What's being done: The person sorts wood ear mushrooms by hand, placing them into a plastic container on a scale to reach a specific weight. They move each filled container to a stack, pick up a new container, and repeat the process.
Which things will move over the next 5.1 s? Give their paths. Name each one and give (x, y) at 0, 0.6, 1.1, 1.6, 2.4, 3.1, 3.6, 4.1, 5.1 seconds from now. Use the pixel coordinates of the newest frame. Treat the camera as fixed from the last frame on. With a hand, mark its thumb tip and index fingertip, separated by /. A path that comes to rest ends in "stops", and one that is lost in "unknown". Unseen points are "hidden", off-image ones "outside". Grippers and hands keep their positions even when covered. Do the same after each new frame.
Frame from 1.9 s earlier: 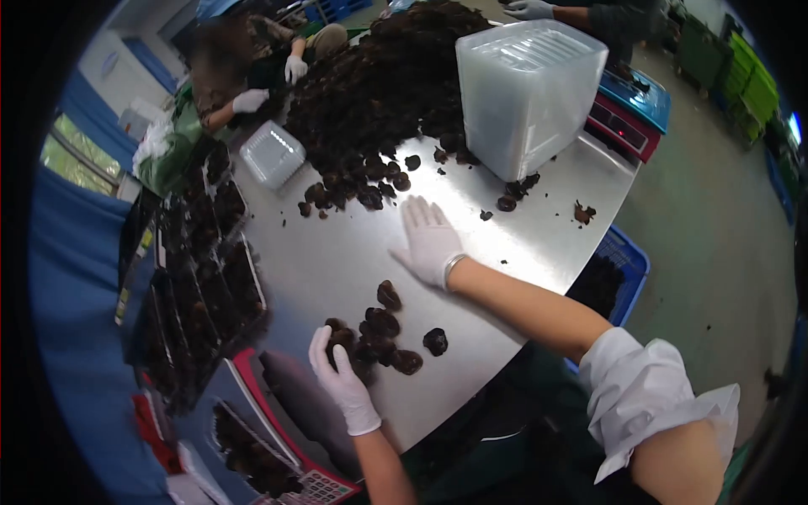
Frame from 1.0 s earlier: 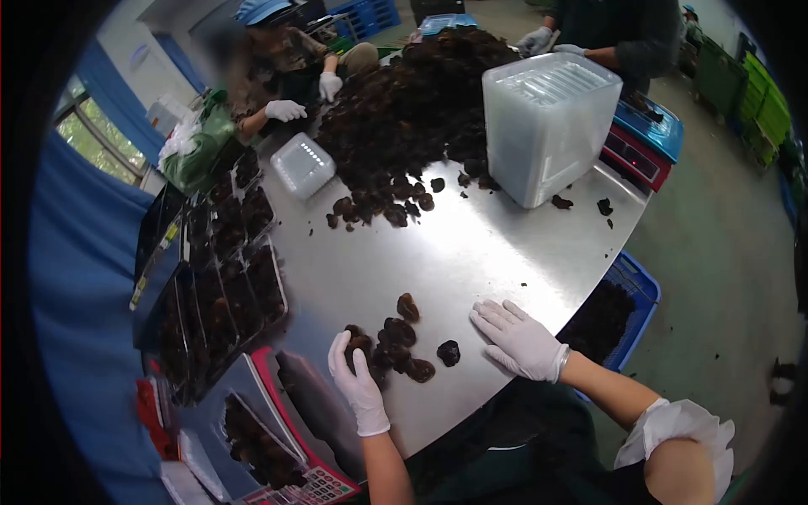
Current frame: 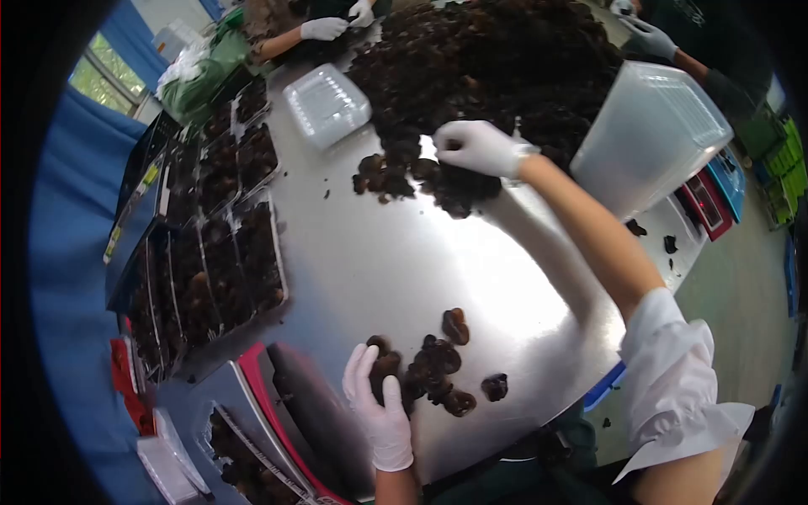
large handful of wood ear mushrooms: (427, 369) (427, 369) (427, 369) (427, 369) (401, 383) (413, 378) stops
right hand: (444, 154)/(445, 154) (506, 308)/(498, 248) (545, 303)/(545, 262) (485, 247)/(474, 217) (416, 396)/(407, 362) (561, 229)/(541, 222) (519, 294)/(495, 284) (417, 317)/(399, 272) (418, 159)/(402, 148)

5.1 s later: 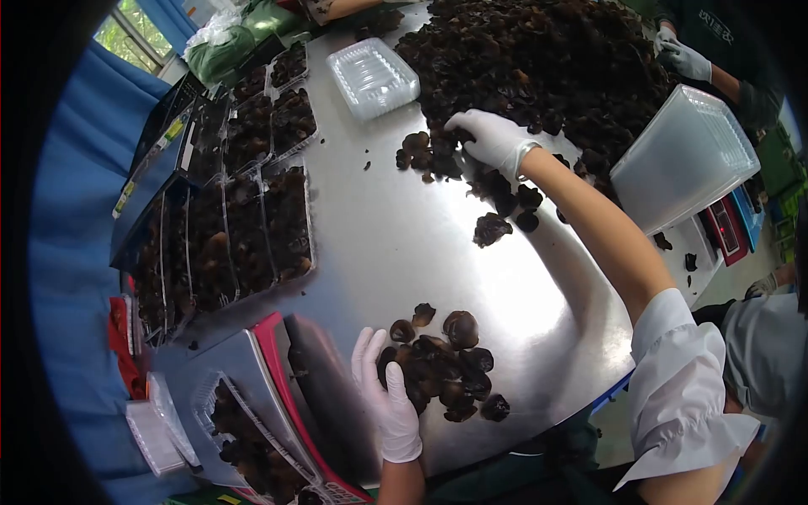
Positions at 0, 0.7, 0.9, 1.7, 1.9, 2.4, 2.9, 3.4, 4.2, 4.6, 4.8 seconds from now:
right hand: (468, 143)/(452, 130) (443, 170)/(432, 146) (469, 147)/(459, 143) (452, 320)/(439, 259) (461, 229)/(469, 173) (523, 196)/(523, 194) (511, 187)/(497, 180) (478, 307)/(454, 279) (419, 145)/(416, 141) (426, 314)/(405, 296) (370, 178)/(371, 141)

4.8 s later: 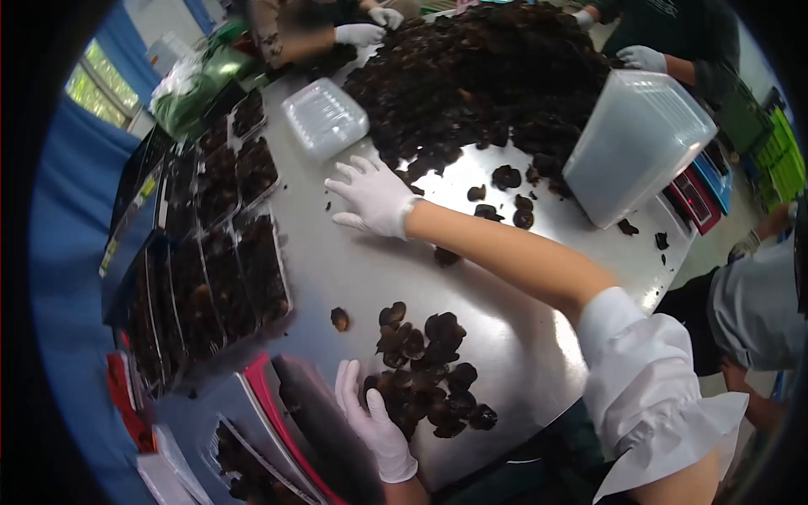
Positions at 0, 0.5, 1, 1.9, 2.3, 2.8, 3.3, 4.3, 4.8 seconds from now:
left hand: (372, 387)/(353, 365) (380, 385)/(361, 363) (375, 387)/(361, 365) (377, 388)/(361, 367) (380, 387)/(365, 366) (380, 391)/(364, 370) (375, 391)/(361, 368) (352, 386)/(341, 364) (377, 342)/(377, 307)
right hand: (329, 219)/(326, 184) (463, 241)/(474, 215) (595, 279)/(602, 268) (512, 177)/(499, 166) (530, 231)/(510, 218) (522, 184)/(512, 175) (427, 362)/(403, 331) (627, 278)/(631, 275) (527, 347)/(521, 308)

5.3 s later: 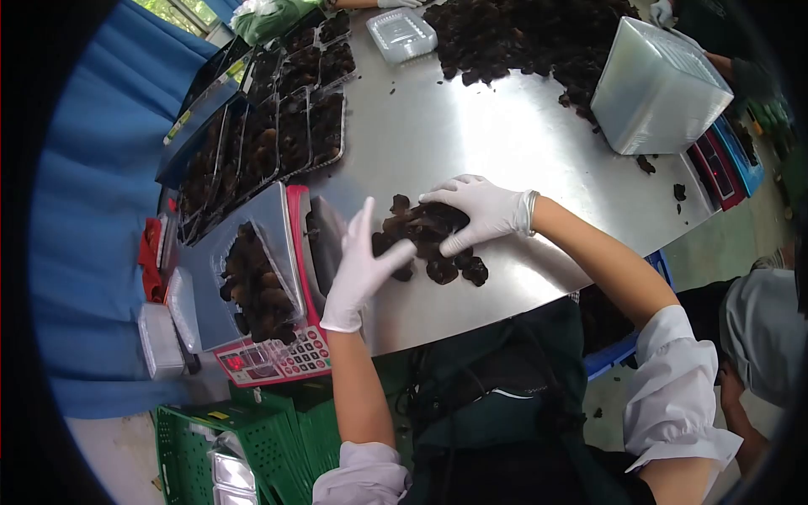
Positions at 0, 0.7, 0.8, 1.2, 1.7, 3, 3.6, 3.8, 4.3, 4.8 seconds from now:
large handful of wood ear mushrooms: (423, 230) (410, 202) (395, 206) (237, 302) (219, 289) (241, 295) stops
left hand: (405, 248)/(365, 199) (410, 225)/(394, 190) (392, 233)/(364, 190) (249, 325)/(207, 295) (253, 353)/(213, 319) (401, 256)/(343, 233) (404, 256)/(374, 234) (404, 256)/(366, 231) (393, 258)/(352, 234) (275, 394)/(260, 383)
right hand: (446, 248)/(427, 200) (428, 216)/(401, 190) (402, 222)/(382, 194) (254, 298)/(217, 283) (207, 262)/(188, 249) (399, 236)/(391, 229) (200, 294)/(193, 292) (190, 286)/(188, 290) (277, 220)/(268, 214) (328, 264)/(323, 253)

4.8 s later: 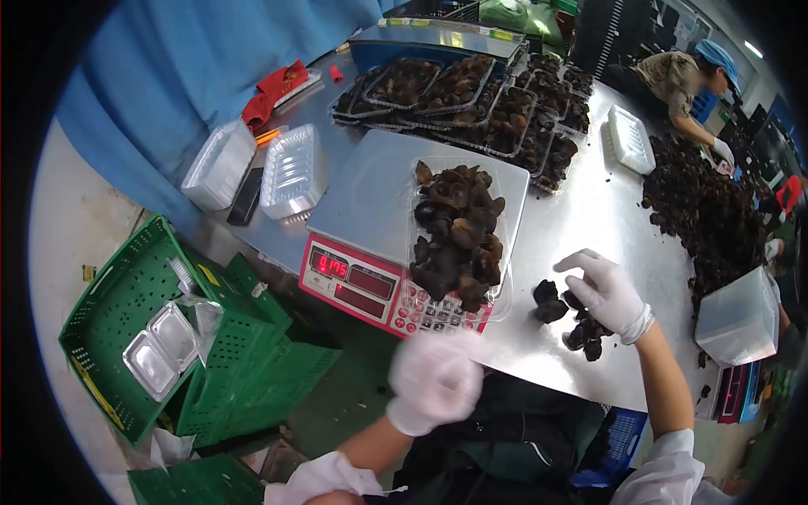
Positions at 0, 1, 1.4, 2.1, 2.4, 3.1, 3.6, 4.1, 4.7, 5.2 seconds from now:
clear plastic container of mushrooms: (460, 237) (461, 133) (416, 65) (424, 73) stops
clear ribbed plastic container: (292, 170) (292, 170) (292, 170) (292, 170) (292, 170) (298, 167) (290, 155) (293, 152) (288, 153) (384, 148)
left hand: (460, 358)/(472, 341) (409, 135)/(416, 130) (389, 60)/(390, 63) (396, 68)/(398, 71) (396, 74)/(397, 77) (316, 148)/(305, 141) (301, 150)/(295, 157) (306, 149)/(299, 155) (298, 148)/(291, 160) (385, 183)/(381, 180)
right hand: (569, 284)/(562, 270) (498, 139)/(508, 146) (440, 62)/(451, 66) (469, 84)/(476, 83) (472, 84)/(479, 86) (581, 167)/(576, 167) (665, 370)/(659, 364) (622, 360)/(626, 357) (657, 417)/(656, 422) (628, 325)/(646, 307)

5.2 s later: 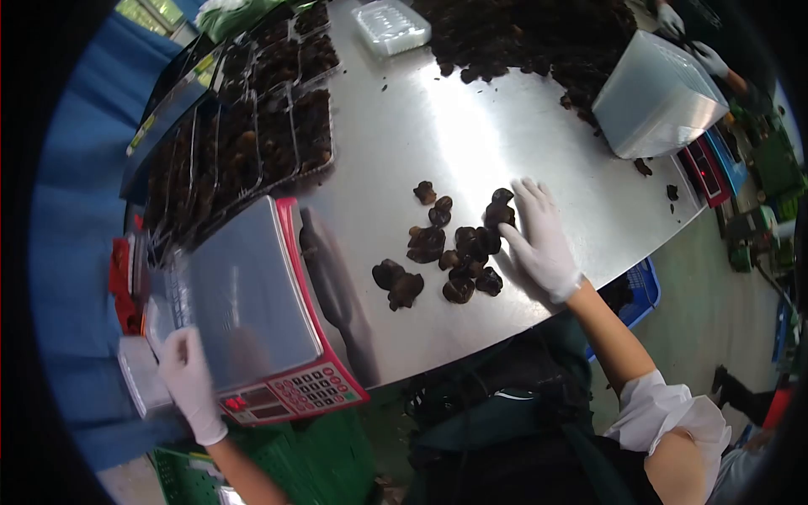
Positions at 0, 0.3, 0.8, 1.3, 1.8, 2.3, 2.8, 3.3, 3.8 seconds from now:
clear ribbed plastic container: (172, 303) (208, 320) stops
small handful of wood ear mushrooms: (452, 250) (441, 258) (454, 263) (453, 261) (420, 251) (198, 334) (200, 320) stops
left hand: (189, 336)/(188, 333) (374, 356)/(321, 316) (435, 267)/(402, 232) (465, 301)/(408, 224) (419, 282)/(387, 231) (209, 363)/(176, 343) (228, 400)/(209, 386) (461, 318)/(467, 296) (493, 281)/(475, 238)
right hand: (506, 228)/(514, 189) (462, 244)/(443, 207) (457, 246)/(435, 231) (500, 293)/(447, 217) (438, 286)/(403, 233) (209, 319)/(177, 318) (284, 224)/(248, 220) (543, 238)/(560, 202) (662, 245)/(658, 233)

